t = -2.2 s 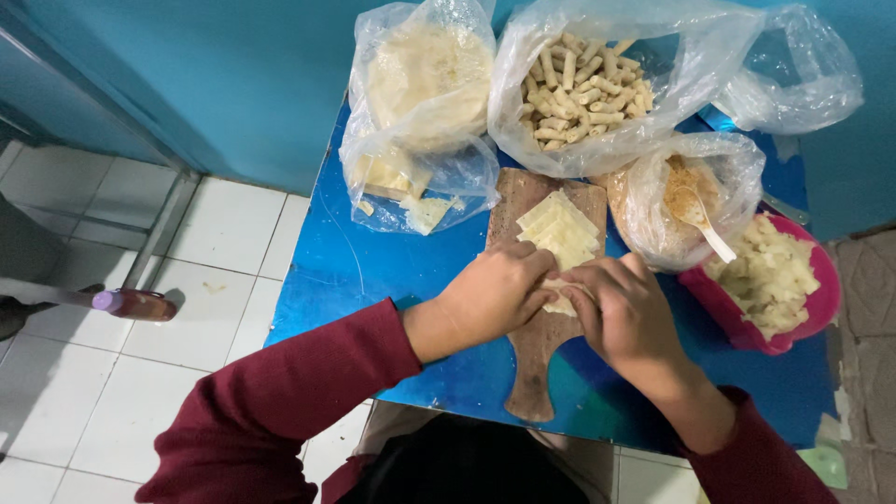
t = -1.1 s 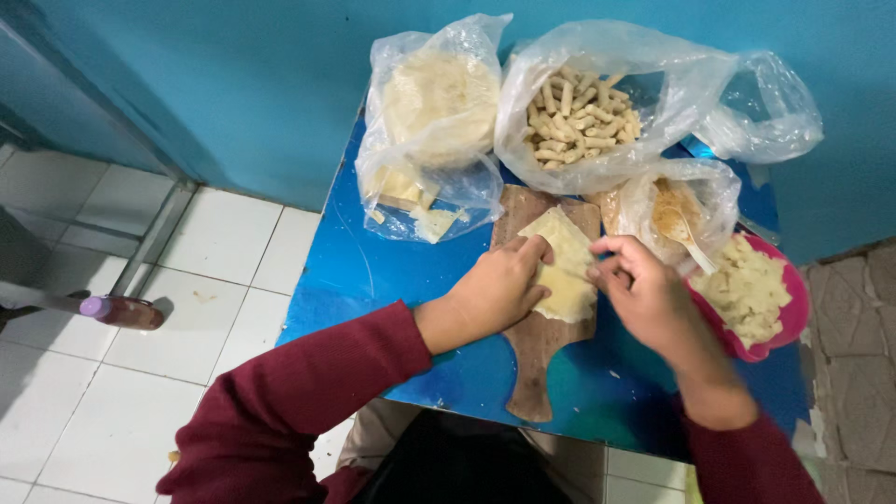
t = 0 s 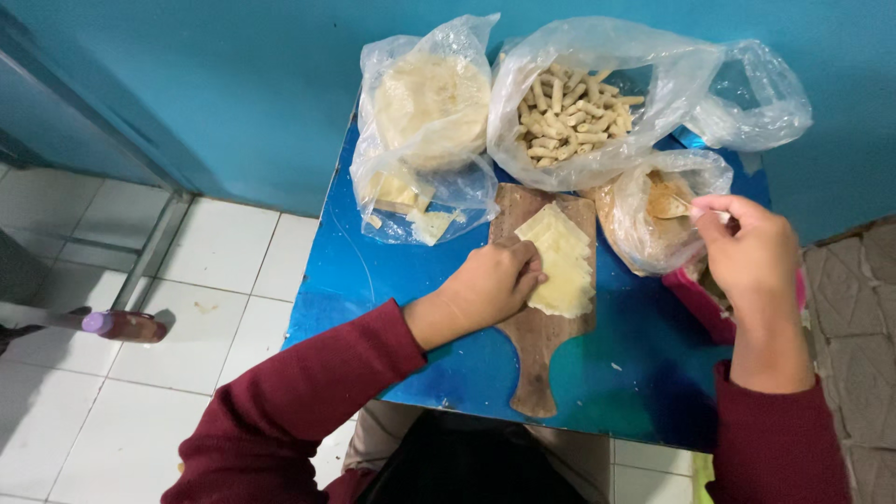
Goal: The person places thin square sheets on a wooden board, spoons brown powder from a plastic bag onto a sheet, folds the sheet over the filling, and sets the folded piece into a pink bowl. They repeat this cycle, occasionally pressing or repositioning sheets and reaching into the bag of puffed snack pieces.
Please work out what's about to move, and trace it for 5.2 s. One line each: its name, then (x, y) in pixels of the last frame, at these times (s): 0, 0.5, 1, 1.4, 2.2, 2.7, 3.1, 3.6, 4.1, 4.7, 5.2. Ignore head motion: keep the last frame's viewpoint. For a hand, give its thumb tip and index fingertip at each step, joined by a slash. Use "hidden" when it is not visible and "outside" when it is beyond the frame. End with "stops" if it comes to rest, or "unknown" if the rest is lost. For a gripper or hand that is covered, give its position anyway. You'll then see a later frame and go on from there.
small white plastic spoon: (686, 209) (692, 214) (668, 247) (588, 288) (636, 268) (685, 233) stops
left hand: (543, 276)/(531, 271) (535, 281)/(524, 273) (525, 286)/(511, 277) (530, 298)/(519, 282) (528, 292)/(519, 284) (528, 294)/(520, 282) (530, 294)/(520, 281) (544, 298)/(542, 281) (548, 294)/(551, 282) (537, 305)/(548, 299) (545, 312)/(543, 296)
right hand: (698, 211)/(703, 203) (740, 205)/(727, 203) (725, 241)/(708, 241) (634, 289)/(625, 283) (697, 277)/(682, 268) (689, 245)/(700, 220) (585, 306)/(597, 295) (580, 308)/(592, 292) (580, 295)/(579, 273) (582, 314)/(573, 295) (564, 308)/(568, 299)

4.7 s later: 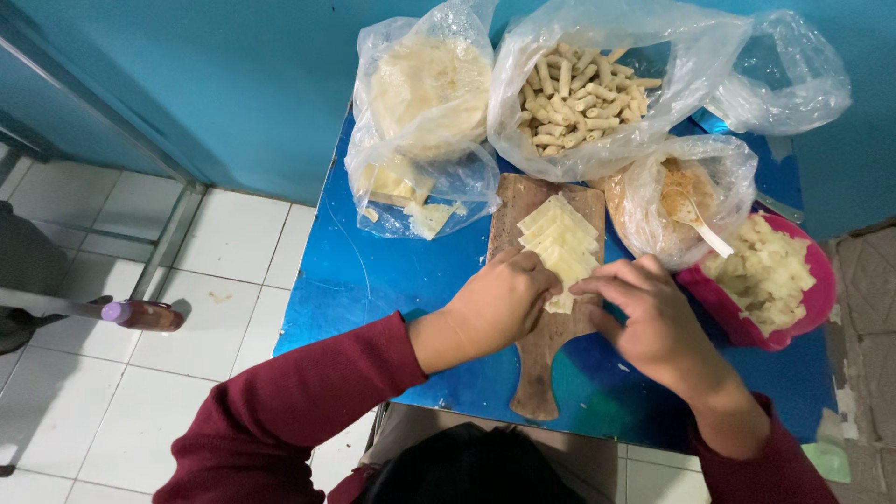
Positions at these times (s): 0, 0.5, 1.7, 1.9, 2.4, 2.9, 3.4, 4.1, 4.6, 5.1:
thin pale pastry wrapper: (566, 283) (564, 279) (567, 273) (565, 273) (561, 277) (559, 272) (559, 271) (560, 251) (570, 239) (569, 254)
left hand: (544, 299)/(556, 293) (552, 307)/(551, 290) (554, 277)/(546, 276) (554, 280)/(543, 277) (541, 289)/(547, 279) (546, 264)/(543, 256) (543, 275)/(549, 267) (549, 259)/(545, 256) (539, 264)/(546, 240) (552, 259)/(552, 244)
right hand: (591, 309)/(583, 289) (573, 302)/(576, 294) (578, 293)/(590, 277) (568, 279)/(578, 280) (567, 292)/(571, 279) (567, 277)/(575, 269) (570, 276)/(572, 269) (572, 267)/(565, 256) (593, 243)/(597, 214) (594, 252)/(588, 236)

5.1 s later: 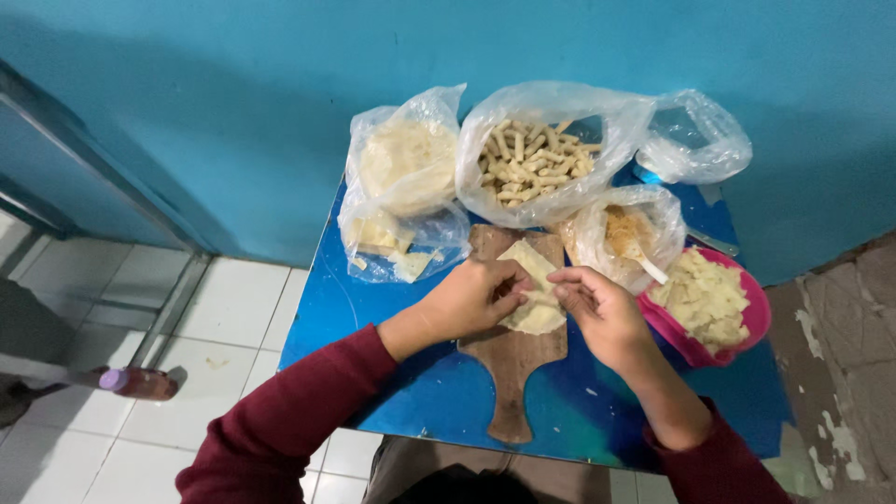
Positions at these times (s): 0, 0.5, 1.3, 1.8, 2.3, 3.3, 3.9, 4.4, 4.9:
small white plastic spoon: (643, 260) (643, 260) (646, 242) (658, 236) (646, 250) (562, 298) (559, 298) (587, 283) (643, 251)
left hand: (523, 299)/(522, 286) (546, 208)/(537, 166) (515, 321)/(501, 306) (519, 319)/(500, 304) (514, 311)/(505, 307) (518, 311)/(518, 292) (517, 310)/(519, 291) (517, 310)/(519, 290) (528, 309)/(529, 289)
right hand: (562, 293)/(555, 279) (640, 271)/(669, 254) (680, 232)/(668, 226) (703, 226)/(691, 225) (702, 239)/(689, 239) (600, 286)/(589, 286) (594, 286)/(583, 286) (636, 269)/(618, 268) (640, 258)/(657, 233)

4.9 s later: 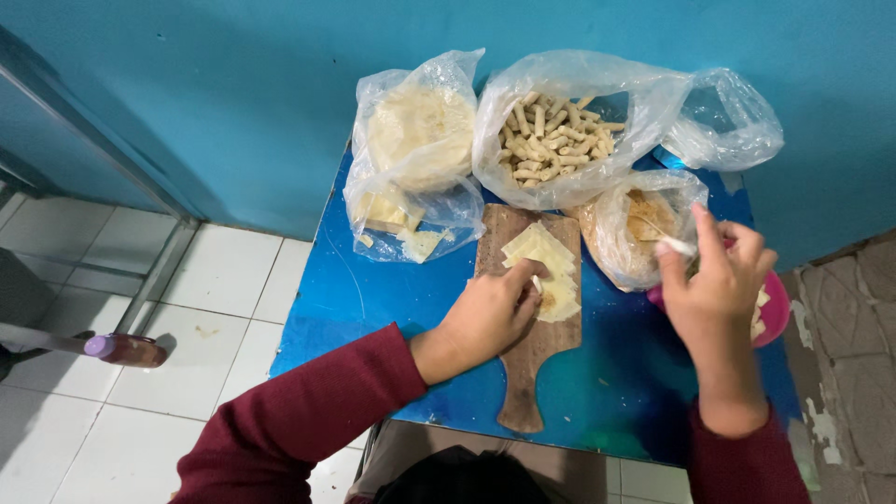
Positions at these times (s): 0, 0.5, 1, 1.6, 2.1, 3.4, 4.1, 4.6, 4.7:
left hand: (538, 293)/(541, 272) (539, 297)/(541, 278) (538, 304)/(542, 280) (534, 311)/(548, 298) (541, 329)/(539, 302) (532, 291)/(533, 289) (533, 289)/(537, 288) (547, 294)/(535, 289) (544, 296)/(536, 285)
right hand: (658, 245)/(679, 220) (572, 310)/(581, 303) (573, 298)/(579, 284) (581, 287)/(573, 280) (564, 314)/(566, 299) (554, 319)/(540, 306) (552, 311)/(549, 301) (558, 294)/(563, 286) (558, 293)/(562, 287)

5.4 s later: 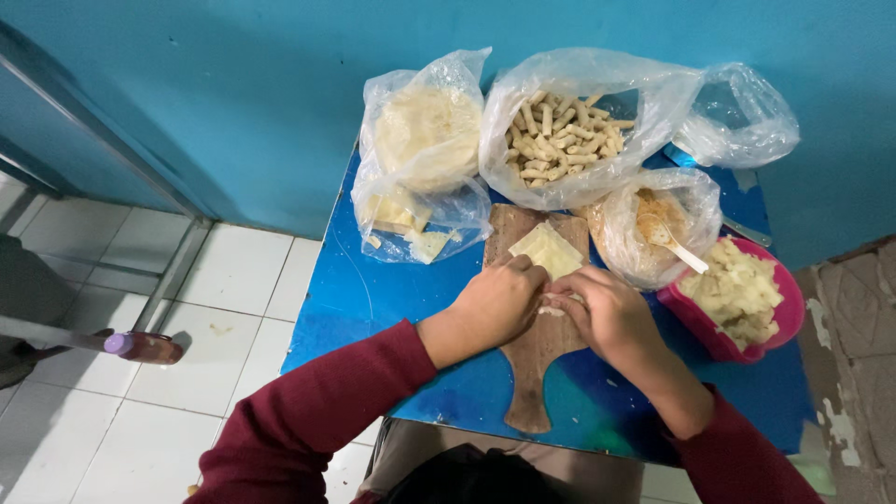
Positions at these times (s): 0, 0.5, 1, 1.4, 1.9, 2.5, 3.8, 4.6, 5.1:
small white plastic spoon: (676, 246) (676, 246) (676, 246) (676, 246) (676, 246) (676, 246) (666, 215) (682, 206) (666, 206)
thin pale pastry wrapper: (550, 295) (552, 286) (550, 282) (548, 280) (545, 265) (558, 261) hidden hidden hidden
left hand: (542, 299)/(538, 290) (540, 279)/(541, 274) (537, 286)/(536, 281) (535, 282)/(532, 276) (530, 276)/(527, 256) (537, 285)/(526, 263) (539, 276)/(526, 272) (530, 284)/(521, 264) (528, 289)/(517, 270)
right hand: (555, 300)/(559, 291) (556, 287)/(561, 280) (563, 283)/(560, 279) (558, 285)/(562, 277) (569, 280)/(550, 263) (584, 259)/(577, 251) (659, 221)/(663, 207) (703, 190)/(695, 182) (683, 190)/(676, 184)

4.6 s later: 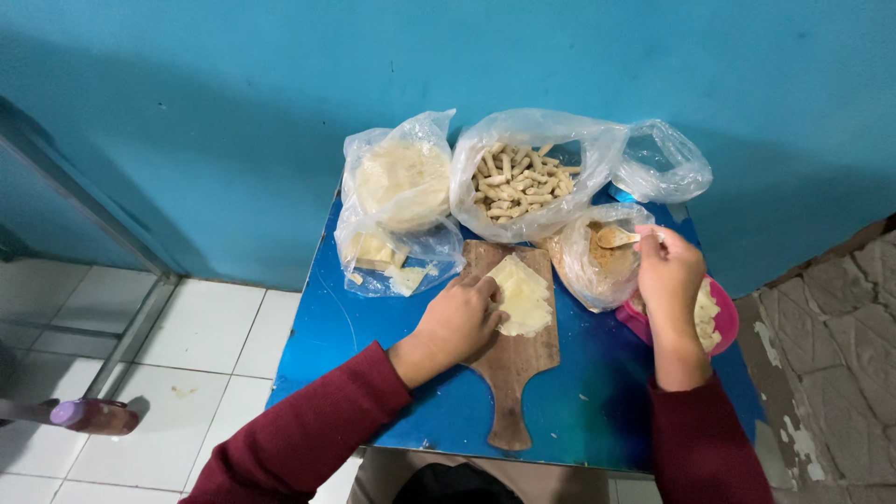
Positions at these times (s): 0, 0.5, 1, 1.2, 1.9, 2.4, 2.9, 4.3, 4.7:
small white plastic spoon: (626, 238) (613, 239) (626, 238) (637, 241) (543, 301) (532, 306) (641, 238) (620, 249) (641, 242)
right hand: (642, 224)/(635, 218) (626, 225)/(620, 221) (659, 221)/(650, 216) (675, 230)/(666, 224) (577, 290)/(562, 289) (568, 316)/(558, 301) (673, 236)/(669, 235) (646, 237)/(637, 235) (682, 236)/(672, 231)

